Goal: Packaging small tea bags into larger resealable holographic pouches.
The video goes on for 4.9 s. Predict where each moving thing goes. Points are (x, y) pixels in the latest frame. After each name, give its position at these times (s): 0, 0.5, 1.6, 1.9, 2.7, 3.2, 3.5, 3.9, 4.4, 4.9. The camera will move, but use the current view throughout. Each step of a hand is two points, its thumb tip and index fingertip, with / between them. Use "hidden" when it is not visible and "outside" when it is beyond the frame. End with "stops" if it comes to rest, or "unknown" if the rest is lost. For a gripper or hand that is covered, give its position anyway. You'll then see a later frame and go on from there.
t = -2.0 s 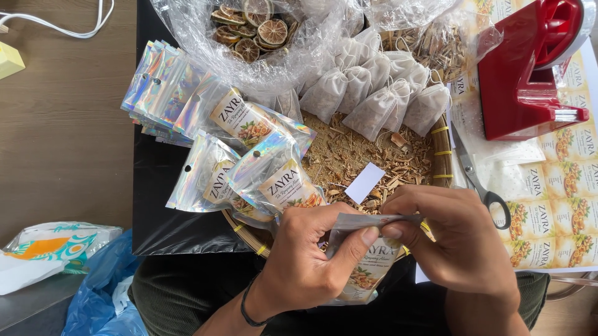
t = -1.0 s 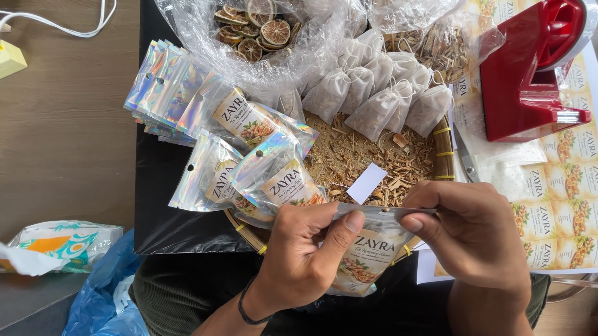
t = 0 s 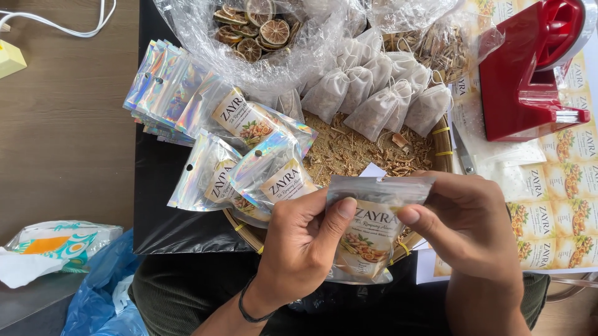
holographic ZAYRA tea pouch: (370, 227) (373, 196) (107, 187) (99, 175) (154, 196) (151, 193) (46, 198) (62, 169) (99, 157) (140, 158)
holographic ZAYRA tea pouch: (277, 177) (277, 177) (277, 177) (277, 177) (259, 176) (247, 182) (269, 168) (272, 169) (220, 197) (236, 217)
holographic ZAYRA tea pouch: (212, 179) (212, 179) (212, 179) (212, 179) hidden hidden (218, 175) (211, 176) (163, 205) (173, 212)
left hand: (353, 207)/(364, 218) (369, 228)/(348, 179) (111, 204)/(86, 168) (100, 194)/(81, 164) (140, 181)/(113, 179) (109, 177)/(93, 179) outside (62, 195)/(49, 205) (94, 187)/(35, 172) (149, 199)/(116, 147)
right hand: (404, 212)/(396, 191) (394, 250)/(376, 175) (300, 250)/(308, 181) (286, 253)/(297, 179) (270, 238)/(283, 160) (254, 236)/(267, 152) (248, 226)/(279, 144) (248, 216)/(272, 137) (212, 232)/(244, 135) (248, 255)/(255, 149)

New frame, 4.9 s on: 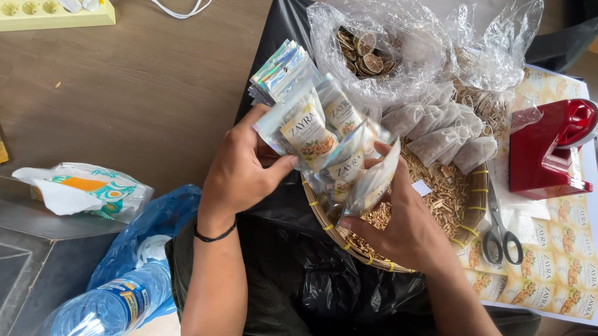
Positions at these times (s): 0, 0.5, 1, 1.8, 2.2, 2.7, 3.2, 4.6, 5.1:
holographic ZAYRA tea pouch: (302, 129) (304, 126) (299, 124) (288, 105) stops
holographic ZAYRA tea pouch: (374, 184) (366, 183) (372, 184) (385, 178) (385, 178) (381, 173) (386, 171) (357, 170) (357, 170)
holographic ZAYRA tea pouch: (345, 166) (340, 161) (352, 155) (352, 155) (352, 155) (354, 141) (354, 146) (321, 135) (321, 135)
left hand: (292, 161)/(287, 117) (313, 158)/(293, 108) (302, 150)/(282, 118) (352, 201)/(305, 114) (394, 217)/(372, 144) (372, 191)/(359, 150) (365, 173)/(359, 164) (315, 170)/(298, 170) (307, 171)/(297, 177)
right hand: (343, 225)/(377, 145) (353, 223)/(375, 143) (356, 228)/(368, 156) (400, 168)/(387, 109) (395, 156)/(382, 116) (408, 160)/(379, 116) (387, 214)/(390, 193) (473, 190)/(470, 184) (471, 196)/(458, 200)

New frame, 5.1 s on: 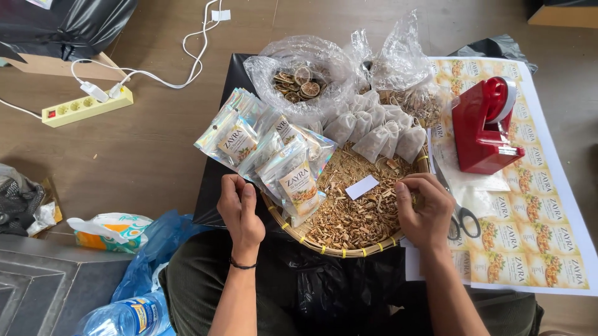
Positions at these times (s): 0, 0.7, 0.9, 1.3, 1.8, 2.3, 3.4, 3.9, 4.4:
left hand: (249, 184)/(251, 191) (243, 187)/(247, 189) (241, 187)/(242, 169) (237, 190)/(240, 167) (238, 184)/(242, 166) (279, 176)/(282, 156) (282, 179)/(285, 157) (279, 179)/(279, 159) (277, 182)/(278, 160)
right hand: (402, 182)/(394, 188) (395, 178)/(392, 180) (388, 180)/(385, 182) (389, 183)/(387, 185) (389, 175)/(388, 177) (426, 171)/(425, 171) (483, 172)/(484, 155) (517, 185)/(518, 172) (502, 192)/(509, 177)

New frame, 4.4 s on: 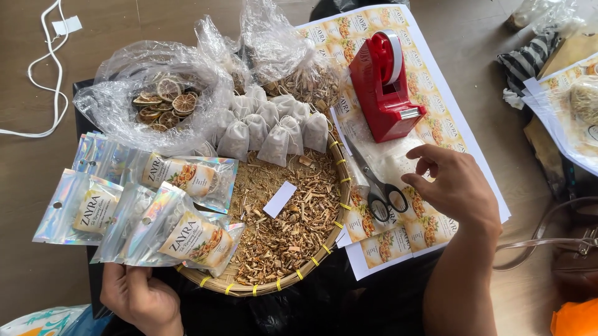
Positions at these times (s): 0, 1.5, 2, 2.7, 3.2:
right hand: (406, 182)/(410, 160) (371, 176)/(359, 173) (354, 193)/(357, 172) (360, 188)/(368, 180) (361, 185)/(353, 169)

